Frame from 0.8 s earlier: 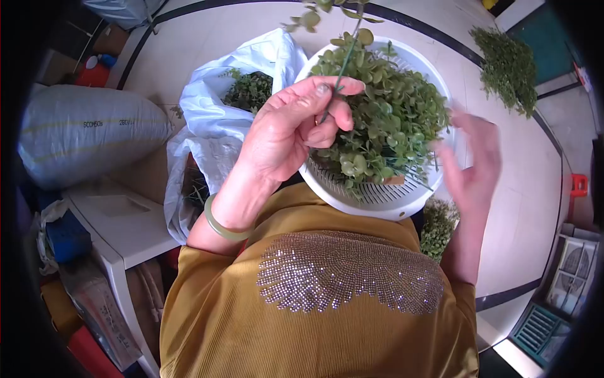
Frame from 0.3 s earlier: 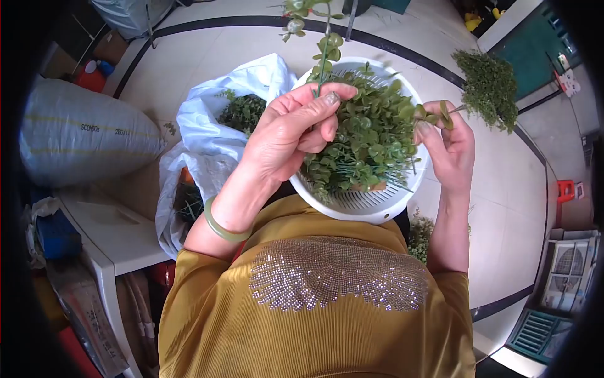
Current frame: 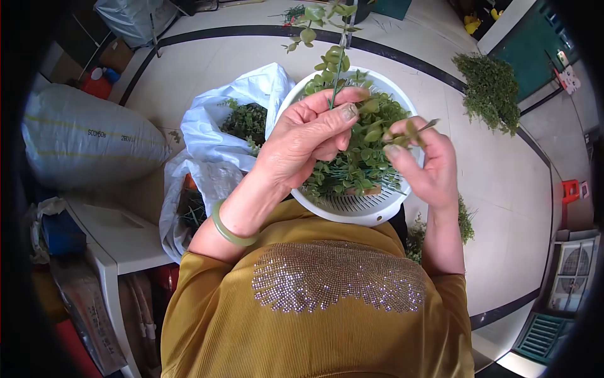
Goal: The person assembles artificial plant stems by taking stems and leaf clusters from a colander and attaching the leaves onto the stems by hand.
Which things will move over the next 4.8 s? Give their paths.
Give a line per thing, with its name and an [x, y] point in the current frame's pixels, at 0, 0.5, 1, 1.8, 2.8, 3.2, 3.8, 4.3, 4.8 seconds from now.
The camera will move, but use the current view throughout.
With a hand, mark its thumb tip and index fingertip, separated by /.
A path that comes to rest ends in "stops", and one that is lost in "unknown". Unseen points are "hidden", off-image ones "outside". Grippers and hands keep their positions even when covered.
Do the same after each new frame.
green artificial stem with leafy branches: [340, 57] [318, 74] [332, 97] [309, 87] [302, 81] [295, 95] [322, 87] [328, 72] [368, 82]
small round-leaf cluster: [408, 135] [472, 112] [372, 156] [368, 159] [400, 164] [391, 165] [389, 155] [415, 126] [427, 156]
left hand: [350, 110]/[364, 99] [346, 126]/[359, 109] [361, 156]/[363, 131] [337, 130]/[337, 133] [325, 120]/[339, 120] [350, 153]/[346, 132] [357, 131]/[353, 129] [334, 101]/[353, 108] [330, 118]/[343, 118]
right hand: [388, 151]/[391, 136] [455, 121]/[443, 119] [371, 164]/[375, 164] [363, 375]/[374, 369] [380, 155]/[385, 142] [370, 154]/[375, 142] [368, 141]/[373, 133] [400, 123]/[400, 115] [402, 154]/[410, 138]

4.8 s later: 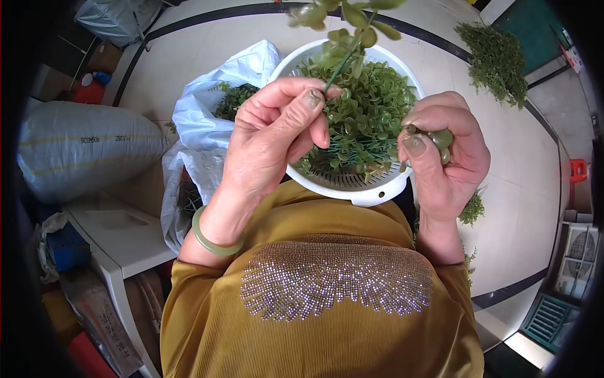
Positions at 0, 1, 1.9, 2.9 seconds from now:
green artificial stem with leafy branches: [354, 45] [443, 100] [435, 104] [433, 103]
small round-leaf cluster: [439, 142] [419, 136] [416, 123] [428, 134]
left hand: [309, 96]/[327, 94] [363, 126]/[361, 116] [355, 122]/[347, 123] [377, 129]/[376, 127]
right hand: [404, 139]/[414, 117] [388, 135]/[394, 119] [383, 127]/[384, 110] [401, 129]/[401, 125]

